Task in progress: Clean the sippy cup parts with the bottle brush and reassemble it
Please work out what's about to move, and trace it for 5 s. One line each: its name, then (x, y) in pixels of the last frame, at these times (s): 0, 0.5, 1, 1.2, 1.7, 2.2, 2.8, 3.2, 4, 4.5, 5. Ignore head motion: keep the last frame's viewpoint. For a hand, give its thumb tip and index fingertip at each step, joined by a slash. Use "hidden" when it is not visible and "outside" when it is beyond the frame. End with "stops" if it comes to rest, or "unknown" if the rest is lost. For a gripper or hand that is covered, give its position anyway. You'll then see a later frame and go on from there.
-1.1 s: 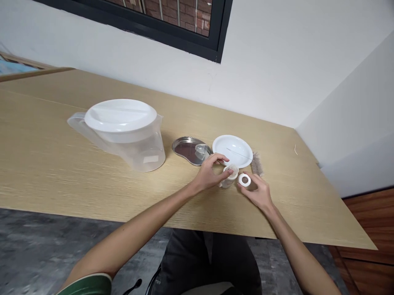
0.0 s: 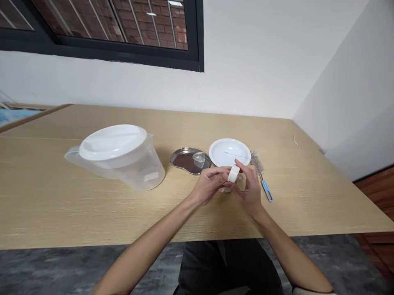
white screw collar ring: (233, 174) (232, 176) (233, 177) (234, 180) (234, 181) (239, 183) (236, 181) (231, 176) (240, 167) (232, 173) (227, 172)
clear silicone nipple: hidden (231, 176) (232, 177) (234, 180) (235, 181) (239, 183) (236, 181) (231, 176) (241, 164) (233, 170) hidden
left hand: (228, 177)/(231, 173) (233, 182)/(234, 175) (231, 186)/(234, 174) (232, 188)/(233, 171) (231, 188)/(234, 175) (235, 190)/(238, 177) (233, 187)/(236, 176) (232, 186)/(227, 169) (235, 187)/(222, 160) (236, 184)/(227, 163) (235, 184)/(227, 164)
right hand: (229, 182)/(236, 163) (235, 184)/(237, 169) (241, 182)/(238, 172) (240, 179)/(239, 175) (233, 185)/(239, 177) (236, 183)/(245, 181) (235, 175)/(238, 174) (245, 182)/(242, 171) (240, 175)/(236, 164) (234, 180)/(225, 167) (229, 182)/(233, 175)

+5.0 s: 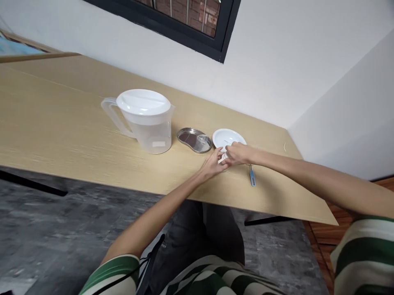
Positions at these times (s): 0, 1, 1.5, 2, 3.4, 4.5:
clear plastic dome cap: (202, 143) (202, 143) (202, 143) (202, 143) (233, 150) (229, 154)
left hand: (229, 165)/(225, 148) (231, 165)/(225, 151) (231, 165)/(227, 154) (231, 166)/(227, 154) (229, 165)/(225, 152) (236, 159)/(237, 144)
right hand: (225, 161)/(229, 158) (227, 162)/(225, 151) (223, 157)/(231, 156) (221, 155)/(230, 154) (236, 156)/(236, 143) (228, 155)/(226, 149)

